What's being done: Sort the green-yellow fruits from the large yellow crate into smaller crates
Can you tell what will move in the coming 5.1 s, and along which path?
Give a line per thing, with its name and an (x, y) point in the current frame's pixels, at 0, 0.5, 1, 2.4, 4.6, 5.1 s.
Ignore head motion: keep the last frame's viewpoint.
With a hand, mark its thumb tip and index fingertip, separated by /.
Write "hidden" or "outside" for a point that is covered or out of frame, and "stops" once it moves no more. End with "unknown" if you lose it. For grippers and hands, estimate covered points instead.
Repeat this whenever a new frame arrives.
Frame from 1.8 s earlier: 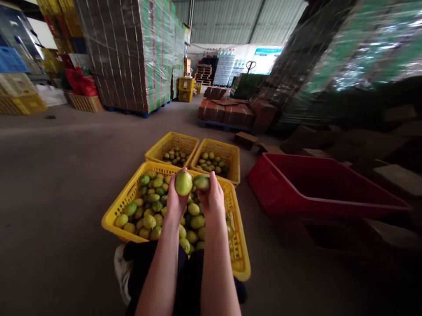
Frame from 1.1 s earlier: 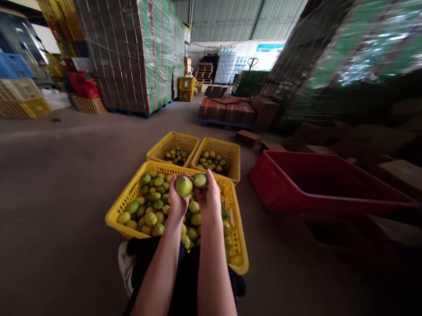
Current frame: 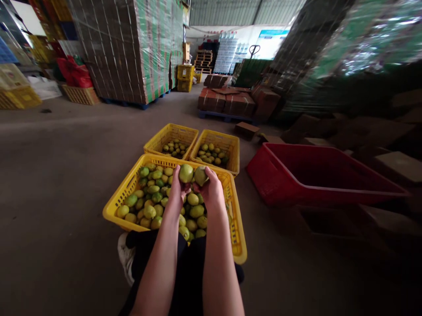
light green-yellow lemon: (186, 173) (188, 168) (184, 174) (177, 182) (176, 179) (176, 177)
dark green lemon: (201, 176) (204, 174) (204, 177) (208, 184) hidden (203, 183)
left hand: (177, 163)/(184, 173) (186, 166)/(182, 160) (174, 165)/(184, 167) (172, 167)/(178, 172) (173, 174)/(174, 169) (169, 169)/(172, 167)
right hand: (204, 163)/(203, 169) (204, 162)/(203, 162) (216, 159)/(206, 171) (222, 165)/(208, 176) unknown

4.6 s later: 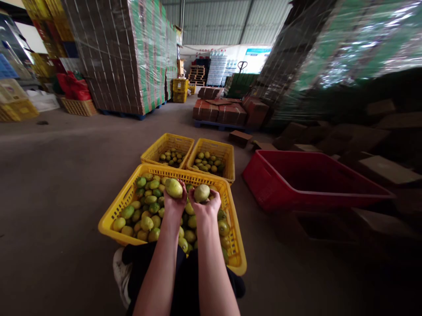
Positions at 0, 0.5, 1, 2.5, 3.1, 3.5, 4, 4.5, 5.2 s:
light green-yellow lemon: (173, 188) (173, 186) (178, 192) hidden (174, 191) (163, 186) (196, 186) (195, 193) (190, 194)
dark green lemon: hidden (199, 191) (199, 191) (176, 193) (167, 179) (153, 176) (149, 180) (163, 192) (170, 195)
left hand: (170, 183)/(171, 178) (166, 178)/(169, 177) (169, 181)/(179, 184) (170, 182)/(177, 178) (162, 173)/(171, 169) (145, 168)/(156, 168) (140, 169)/(155, 177) (173, 201)/(167, 184) (175, 200)/(176, 184)

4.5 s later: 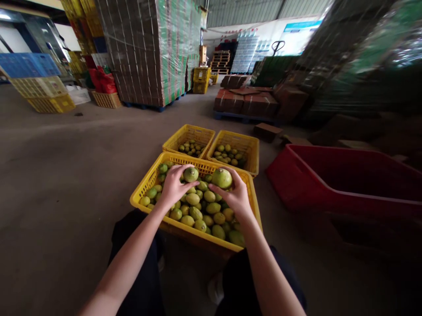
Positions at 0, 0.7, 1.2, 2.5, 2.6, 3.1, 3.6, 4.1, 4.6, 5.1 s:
light green-yellow lemon: (222, 178) (217, 178) (212, 184) (221, 166) (224, 164) (214, 172) (216, 172) (213, 171) (231, 169) (230, 175)
dark green lemon: (191, 175) (197, 177) (197, 181) (190, 165) (189, 168) (194, 170) (186, 171) (188, 171) (193, 172) (199, 176)
left hand: (200, 184)/(194, 168) (202, 182)/(203, 168) (198, 165)/(201, 179) (185, 162)/(190, 161) (186, 160)/(192, 161) (202, 178)/(197, 163) (184, 157)/(193, 159) (184, 159)/(187, 159) (191, 161)/(193, 157) (191, 167)/(195, 160)
right hand: (208, 184)/(219, 170) (204, 186)/(212, 173) (217, 167)/(208, 185) (216, 166)/(222, 164) (219, 165)/(224, 162) (201, 180)/(211, 164) (222, 162)/(215, 168) (223, 159)/(217, 160) (242, 162)/(235, 152) (243, 163)/(235, 161)

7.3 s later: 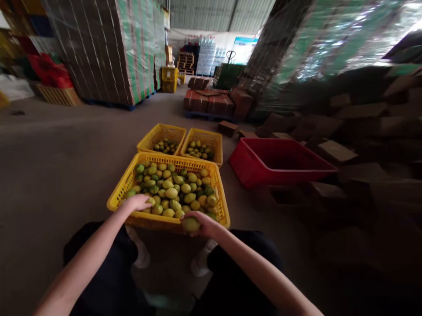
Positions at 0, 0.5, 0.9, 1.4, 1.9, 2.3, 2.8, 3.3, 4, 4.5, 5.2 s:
small smooth yellow lemon: hidden hidden hidden hidden (162, 171) (154, 166) (126, 166) (141, 172) (144, 166) (167, 169) (189, 150)
large bumpy yellow lemon: hidden hidden hidden hidden hidden hidden hidden hidden (162, 170) (186, 166) (214, 158)
left hand: (154, 206)/(151, 205) (149, 193)/(148, 188) (151, 194)/(148, 191) (147, 185)/(146, 182) (156, 179)/(154, 170) (154, 161)/(152, 160) (119, 163)/(124, 161) (133, 168)/(138, 167) (137, 161)/(143, 160) (163, 159)/(167, 164) (183, 142)/(191, 142)

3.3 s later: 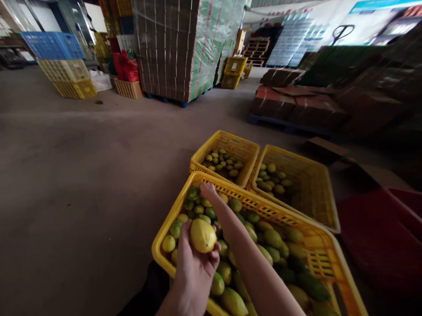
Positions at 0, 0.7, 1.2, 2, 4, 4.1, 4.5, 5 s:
small smooth yellow lemon: (202, 235) (214, 236) (261, 261) (352, 263) (291, 248) (291, 249) (295, 252) (294, 257)
large bumpy yellow lemon: hidden (240, 245) outside outside (336, 272) (339, 277) (339, 279) (374, 296)
left hand: (189, 219)/(199, 221) (202, 217)/(214, 223) (256, 238)/(262, 250) (338, 236)/(362, 244) (281, 221)/(284, 232) (278, 222)/(280, 228) (287, 226)/(291, 234) (275, 234)/(286, 241)
right hand: (193, 179)/(195, 181) (247, 243)/(247, 253) (396, 307)/(332, 281) outside (366, 262)/(333, 250) (367, 263)/(335, 251) (377, 266)/(341, 259) (412, 293)/(369, 273)

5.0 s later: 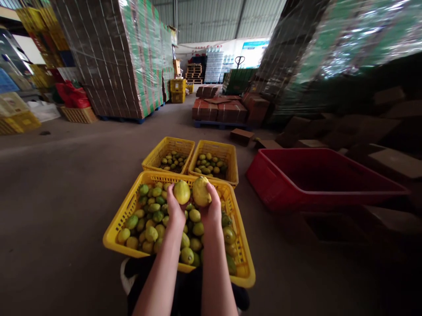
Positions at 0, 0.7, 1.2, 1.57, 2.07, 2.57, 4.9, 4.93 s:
small smooth yellow lemon: (181, 192) (185, 193) (183, 188) (178, 183) (182, 186) (175, 191) hidden hidden
large bumpy yellow lemon: (202, 191) (206, 193) (205, 195) (203, 190) (205, 189) (200, 200) hidden hidden
left hand: (172, 184)/(177, 185) (177, 180)/(186, 185) (173, 176)/(184, 177) (170, 179)/(180, 176) (175, 180)/(188, 179) (169, 179)/(169, 181) (147, 235)/(143, 241) (146, 234)/(144, 240)
right hand: (206, 182)/(204, 184) (217, 185)/(207, 184) (216, 184)/(204, 182) (208, 181)/(202, 181) (213, 181)/(206, 182) (208, 182)/(197, 185) unknown

